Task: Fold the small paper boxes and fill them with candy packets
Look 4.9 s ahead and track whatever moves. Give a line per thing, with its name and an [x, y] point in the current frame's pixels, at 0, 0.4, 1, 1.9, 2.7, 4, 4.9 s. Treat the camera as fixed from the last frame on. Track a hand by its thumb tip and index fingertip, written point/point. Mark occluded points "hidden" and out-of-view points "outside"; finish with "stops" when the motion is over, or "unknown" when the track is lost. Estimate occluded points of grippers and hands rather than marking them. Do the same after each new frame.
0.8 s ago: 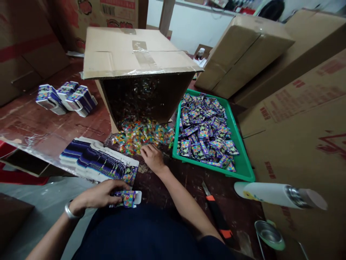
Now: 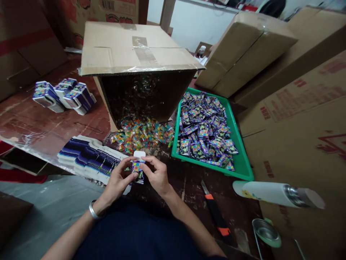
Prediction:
small purple printed paper box: [138, 168] [138, 174] [135, 171] [176, 144] hidden hidden hidden
small purple printed paper box: [132, 171] [132, 171] [132, 171] [132, 171] [125, 178] [138, 176] [138, 174]
left hand: [170, 174]/[167, 160] [171, 175]/[165, 163] [168, 172]/[166, 162] [165, 171]/[163, 158] [154, 183]/[154, 173] [171, 173]/[168, 174] [169, 176]/[164, 168]
right hand: [173, 165]/[173, 161] [172, 165]/[175, 165] [167, 182]/[168, 164] [198, 158]/[210, 140] [166, 165]/[165, 160] [173, 171]/[173, 174] [169, 169]/[174, 168]

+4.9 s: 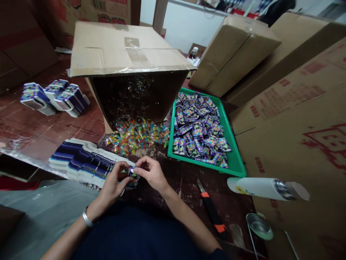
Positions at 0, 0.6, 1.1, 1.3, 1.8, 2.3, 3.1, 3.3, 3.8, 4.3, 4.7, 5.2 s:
small purple printed paper box: [131, 178] [133, 187] [119, 207] [123, 200] [129, 186] [124, 182] [137, 177] [144, 191] [138, 186] [149, 178] [147, 174] [144, 178]
clear packet of colorful candy: hidden hidden hidden hidden hidden hidden [153, 161] [152, 170] hidden hidden hidden hidden
left hand: [165, 177]/[160, 170] [167, 179]/[163, 173] [151, 207]/[158, 200] [156, 203]/[161, 198] [164, 186]/[166, 178] [160, 180]/[159, 177] [165, 183]/[164, 177] [174, 190]/[174, 184] [172, 182]/[169, 168] [175, 179]/[176, 173] [173, 175]/[169, 171] [172, 177]/[174, 167]
right hand: [165, 170]/[170, 169] [169, 172]/[170, 170] [199, 135]/[198, 136] [198, 137]/[196, 138] [188, 147]/[186, 148] [186, 143]/[185, 138] [183, 170]/[183, 166] [188, 175]/[183, 175] [177, 183]/[177, 173] [178, 174]/[179, 178] [174, 171]/[177, 174] [178, 168]/[180, 173]

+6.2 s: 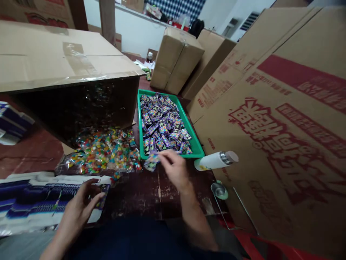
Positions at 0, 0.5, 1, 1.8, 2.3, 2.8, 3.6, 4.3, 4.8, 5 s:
small purple printed paper box: [99, 197] [99, 197] [71, 219] [60, 234] [71, 234] [81, 205] [85, 220] [85, 224] [84, 225] [81, 226]
left hand: [135, 193]/[131, 183] [130, 202]/[124, 199] [129, 204]/[124, 196] [125, 205]/[138, 194] [140, 202]/[145, 196] [137, 189]/[128, 179] [140, 194]/[139, 186] [141, 196]/[140, 187] [138, 193]/[131, 184] [139, 194]/[136, 183]
right hand: [191, 157]/[188, 157] [158, 179]/[156, 182] [137, 180]/[138, 181] [149, 176]/[151, 180] [140, 202]/[144, 195] [143, 185]/[146, 190] [142, 186]/[146, 182] [143, 184]/[146, 186] [142, 183]/[141, 181] [141, 186]/[141, 186]

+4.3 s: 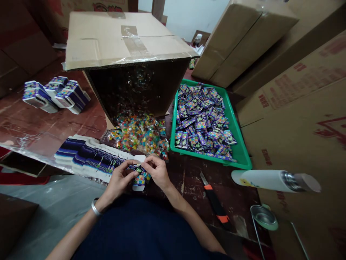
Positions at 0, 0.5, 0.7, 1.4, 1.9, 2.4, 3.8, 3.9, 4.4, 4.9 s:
small purple printed paper box: [139, 177] [139, 178] [138, 178] [138, 175] [138, 179] [141, 178] [143, 172] [143, 172] [143, 174] [189, 148]
left hand: [170, 174]/[170, 166] [169, 170]/[163, 161] [169, 171]/[167, 162] [170, 174]/[170, 161] [170, 173]/[169, 166] [169, 183]/[173, 175] [175, 174]/[174, 166] [175, 173]/[171, 165] [174, 176]/[173, 161] [166, 174]/[162, 160]
right hand: [173, 164]/[175, 167] [173, 163]/[172, 161] [172, 166]/[172, 166] [171, 164]/[174, 166] [173, 167]/[174, 170] [175, 166]/[178, 165] [177, 166]/[176, 168] [178, 166]/[176, 165] [177, 164]/[179, 168] [230, 154]/[226, 152]

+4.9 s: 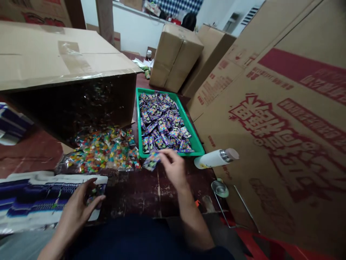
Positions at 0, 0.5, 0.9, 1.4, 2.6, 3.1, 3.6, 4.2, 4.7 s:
small purple printed paper box: [97, 196] [97, 196] [66, 221] [56, 233] [104, 203] [74, 222] [78, 226] [74, 237] [94, 209]
clear packet of colorful candy: hidden hidden hidden hidden hidden hidden hidden [133, 174] [112, 188]
left hand: [135, 196]/[129, 182] [126, 201]/[119, 188] [126, 203]/[121, 193] [129, 204]/[139, 192] [139, 191]/[139, 184] [136, 194]/[130, 184] [138, 195]/[138, 185] [119, 222]/[130, 206] [147, 198]/[147, 190]
right hand: [192, 155]/[189, 154] [164, 170]/[160, 169] [134, 182]/[135, 181] [141, 184]/[139, 179] [141, 185]/[143, 187] [136, 187]/[139, 186] [139, 186]/[141, 191] [168, 170]/[165, 165] [153, 176]/[155, 179]

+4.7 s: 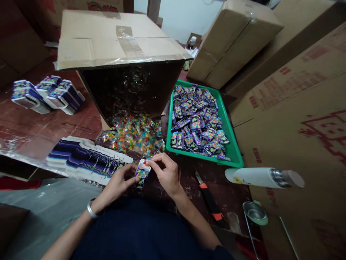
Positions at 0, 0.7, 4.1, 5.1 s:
small purple printed paper box: [142, 173] [141, 169] [195, 120] hidden
right hand: [182, 162]/[183, 166] [178, 166]/[177, 171] [224, 140]/[219, 146] [221, 131]/[217, 137]

